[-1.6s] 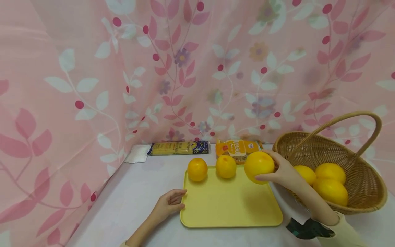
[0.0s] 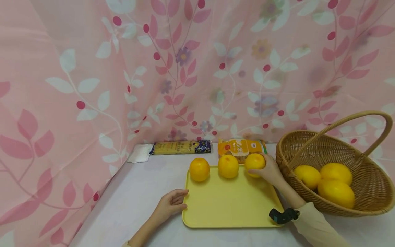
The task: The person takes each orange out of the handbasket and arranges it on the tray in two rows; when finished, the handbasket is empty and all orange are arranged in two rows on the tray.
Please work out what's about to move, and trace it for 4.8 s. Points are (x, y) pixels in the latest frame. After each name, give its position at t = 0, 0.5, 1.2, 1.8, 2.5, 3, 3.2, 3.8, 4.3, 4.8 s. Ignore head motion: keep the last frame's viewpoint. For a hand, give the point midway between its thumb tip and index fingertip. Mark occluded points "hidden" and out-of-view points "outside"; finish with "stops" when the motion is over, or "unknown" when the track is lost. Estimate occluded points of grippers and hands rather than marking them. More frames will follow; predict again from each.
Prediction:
right hand: (253, 161) (254, 162) (255, 164) (260, 158) (306, 153) (325, 150) (326, 147) (320, 147) (313, 150) (307, 154)

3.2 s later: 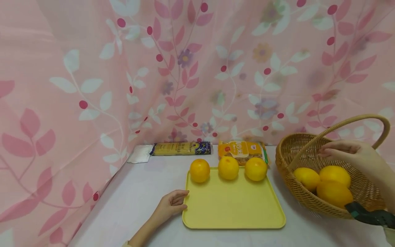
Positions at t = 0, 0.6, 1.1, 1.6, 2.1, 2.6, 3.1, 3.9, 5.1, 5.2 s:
orange: (306, 179) (306, 179) (306, 179) (306, 179) (306, 179) (306, 178) (305, 178) (304, 178) (309, 163) (311, 164)
right hand: (326, 149) (319, 149) (312, 152) (307, 156) (302, 162) (302, 173) (304, 178) (301, 180) (306, 161) (309, 161)

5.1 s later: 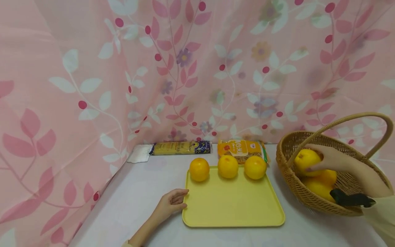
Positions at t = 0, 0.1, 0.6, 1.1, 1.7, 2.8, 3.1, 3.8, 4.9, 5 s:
orange: (307, 162) (310, 162) (321, 165) (315, 171) (274, 175) (215, 188) (207, 193) (200, 197) (197, 195) (197, 194)
right hand: (305, 159) (308, 159) (317, 162) (315, 170) (274, 174) (212, 185) (204, 190) (197, 193) (200, 193) (201, 192)

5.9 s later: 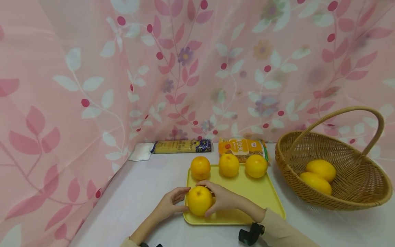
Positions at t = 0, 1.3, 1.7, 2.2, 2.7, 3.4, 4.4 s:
right hand: (197, 199) (217, 183) (250, 169) (302, 147) (318, 137) (321, 134) (311, 155)

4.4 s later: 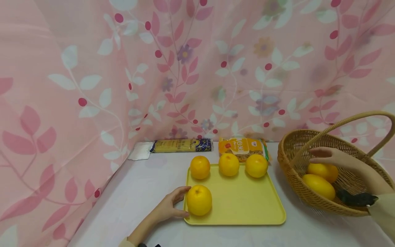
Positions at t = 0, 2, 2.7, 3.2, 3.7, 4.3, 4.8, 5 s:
orange: (323, 172) (319, 165) (322, 156) (331, 160) (312, 167) (267, 185) (250, 185) (246, 186)
right hand: (313, 155) (314, 162) (321, 153) (329, 156) (307, 160) (265, 182) (247, 182) (243, 183)

